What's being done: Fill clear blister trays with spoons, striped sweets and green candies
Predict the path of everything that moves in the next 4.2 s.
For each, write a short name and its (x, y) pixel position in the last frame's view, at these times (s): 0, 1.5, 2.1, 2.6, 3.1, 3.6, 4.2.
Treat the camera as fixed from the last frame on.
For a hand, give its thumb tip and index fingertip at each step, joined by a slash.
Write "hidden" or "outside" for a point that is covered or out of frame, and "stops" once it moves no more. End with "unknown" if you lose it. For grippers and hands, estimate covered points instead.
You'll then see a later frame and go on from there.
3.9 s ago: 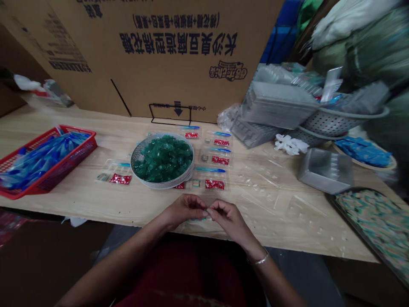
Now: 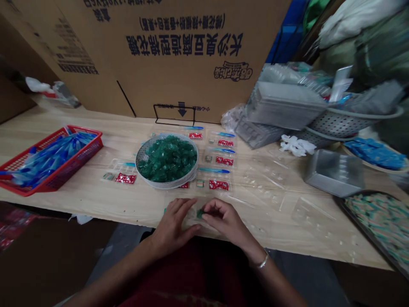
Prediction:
clear blister tray: (189, 217) (178, 216) (138, 212) stops
clear blister tray: (252, 227) (252, 227) (237, 217) (232, 215) (239, 223) stops
left hand: (196, 223)/(199, 204) (181, 227)/(182, 206) (143, 216)/(145, 204) (156, 172)/(159, 174) (210, 206)/(206, 201) (206, 206)/(204, 202) (202, 208)/(202, 203)
right hand: (202, 215)/(204, 214) (188, 216)/(186, 217) (217, 217)/(213, 217) (217, 215)/(211, 215) (211, 209)/(210, 203) (210, 210)/(209, 206) (206, 206)/(205, 202)

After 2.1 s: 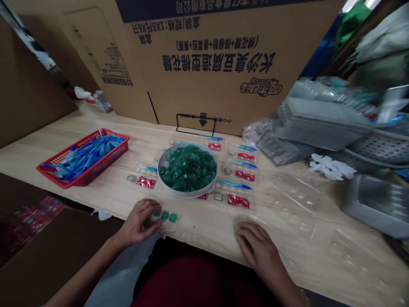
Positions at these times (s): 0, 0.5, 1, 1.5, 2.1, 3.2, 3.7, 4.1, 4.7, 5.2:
green candy: hidden hidden (232, 221) (230, 223) (225, 219) (258, 232) (243, 228) (252, 236) (244, 235) (240, 233)
green candy: hidden hidden hidden hidden hidden (212, 214) (211, 212) (211, 212) (216, 216) (230, 224)
left hand: (162, 222)/(165, 210) (178, 179)/(181, 182) (235, 223)/(230, 217) (230, 223)/(225, 218) (223, 224)/(223, 218) (206, 212)/(212, 213) (239, 230)/(243, 232) (239, 236)/(240, 237) (219, 218)/(223, 217) (227, 226)/(226, 222)
right hand: (238, 236)/(234, 235) (239, 234)/(233, 233) (234, 227)/(232, 220) (233, 228)/(231, 223) (228, 223)/(227, 218) (258, 234)/(263, 234) (244, 234)/(245, 230) (253, 239)/(256, 239) (240, 234)/(235, 234) (230, 229)/(224, 224)

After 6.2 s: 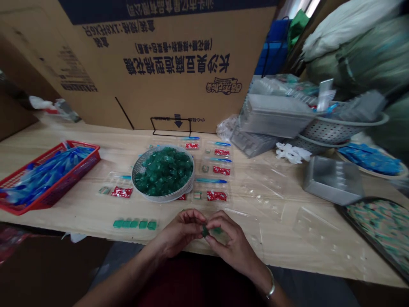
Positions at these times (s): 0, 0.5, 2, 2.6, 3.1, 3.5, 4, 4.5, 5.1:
green candy: (204, 230) (179, 230) hidden hidden hidden hidden hidden hidden hidden
green candy clump: hidden (184, 214) (197, 231) (187, 254) (201, 225) (208, 230) (208, 243) (212, 227) (223, 231)
left hand: (206, 229)/(203, 221) (179, 224)/(180, 217) (194, 227)/(191, 232) (177, 254)/(174, 258) (199, 234)/(195, 232) (204, 242)/(201, 246) (202, 246)/(209, 244) (208, 223)/(203, 231) (223, 233)/(225, 227)
right hand: (209, 234)/(206, 233) (192, 214)/(188, 218) (202, 237)/(200, 236) (201, 264)/(196, 262) (200, 232)/(198, 228) (216, 222)/(214, 229) (216, 250)/(216, 246) (217, 231)/(215, 234) (228, 229)/(226, 234)

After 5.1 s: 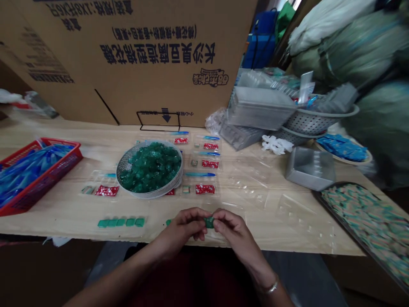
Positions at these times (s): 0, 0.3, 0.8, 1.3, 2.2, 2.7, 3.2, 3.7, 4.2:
clear blister tray: (225, 223) (225, 223) (225, 223) (223, 224) (216, 223) (212, 224) (209, 221) (221, 224) (218, 227)
green candy: hidden hidden hidden hidden hidden hidden (155, 186) (203, 235) (205, 219)
left hand: (207, 225)/(211, 219) (211, 221)/(207, 221) (212, 220)/(211, 223) (203, 227)/(207, 223) (194, 199)/(202, 208) (179, 218)/(180, 207) (160, 194)/(165, 190) (205, 230)/(198, 228) (194, 223)/(204, 223)
right hand: (213, 220)/(212, 226) (214, 216)/(213, 223) (212, 225)/(209, 213) (216, 223)/(214, 218) (213, 222)/(208, 217) (197, 221)/(196, 226) (192, 220)/(190, 223) (204, 239)/(204, 233) (220, 226)/(215, 222)

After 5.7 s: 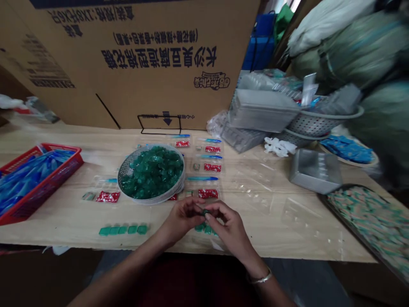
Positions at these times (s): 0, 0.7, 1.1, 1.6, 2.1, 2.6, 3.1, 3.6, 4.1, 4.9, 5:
clear blister tray: (214, 234) (214, 234) (214, 234) (222, 234) (221, 237) (212, 234) (214, 237) (220, 238) (219, 242) stops
green candy: (203, 211) (205, 215) (205, 221) (230, 226) (224, 236) (213, 231) hidden hidden hidden hidden hidden
green candy: hidden hidden hidden (186, 208) (186, 208) (184, 208) (203, 226) (233, 221) (232, 245) (223, 234) (221, 233)
left hand: (207, 219)/(206, 205) (210, 222)/(205, 216) (206, 221)/(203, 216) (213, 231)/(210, 230) (208, 229)/(211, 234) (184, 213)/(187, 212) (205, 232)/(201, 231) (210, 238)/(215, 227) (204, 234)/(210, 229) (223, 237)/(222, 233) (224, 237)/(222, 232)
right hand: (207, 213)/(204, 210) (207, 220)/(207, 217) (209, 225)/(209, 221) (233, 232)/(229, 226) (226, 238)/(220, 236) (223, 242)/(218, 238) (209, 236)/(202, 224) (234, 228)/(230, 223) (235, 247)/(228, 245) (228, 239)/(223, 235) (226, 237)/(222, 233)

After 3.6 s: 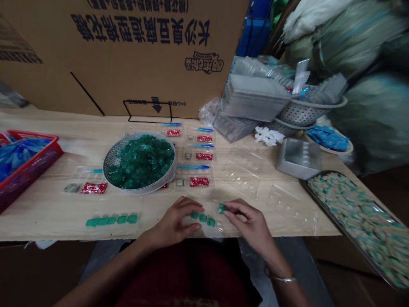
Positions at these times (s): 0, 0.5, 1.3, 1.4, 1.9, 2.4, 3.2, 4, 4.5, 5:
clear blister tray: (112, 223) (112, 223) (112, 223) (112, 223) (112, 223) (112, 223) (112, 223) (112, 223) (94, 223) (90, 231)
clear blister tray: (210, 224) (208, 228) (208, 229) (208, 229) (208, 229) (206, 226) (199, 226) (186, 225) (162, 217) (160, 220)
clear blister tray: (241, 182) (241, 182) (241, 182) (241, 182) (241, 182) (241, 182) (241, 182) (242, 191) (225, 226) (211, 219)
green candy: (222, 208) (221, 230) (212, 220) (211, 219) (207, 223) (216, 223) (211, 227) hidden hidden hidden
left hand: (200, 225)/(205, 214) (195, 222)/(200, 217) (212, 223)/(212, 219) (213, 223)/(212, 218) (210, 224)/(206, 215) (206, 229)/(204, 220) (189, 218)/(193, 208) (176, 235)/(183, 216) (155, 231)/(161, 213) (163, 171)/(165, 156)
right hand: (223, 215)/(219, 210) (224, 231)/(217, 230) (217, 224)/(212, 221) (216, 223)/(211, 220) (213, 223)/(207, 221) (218, 225)/(218, 224) (212, 229)/(209, 227) (238, 196)/(235, 198) (236, 245)/(225, 239) (222, 228)/(214, 224)

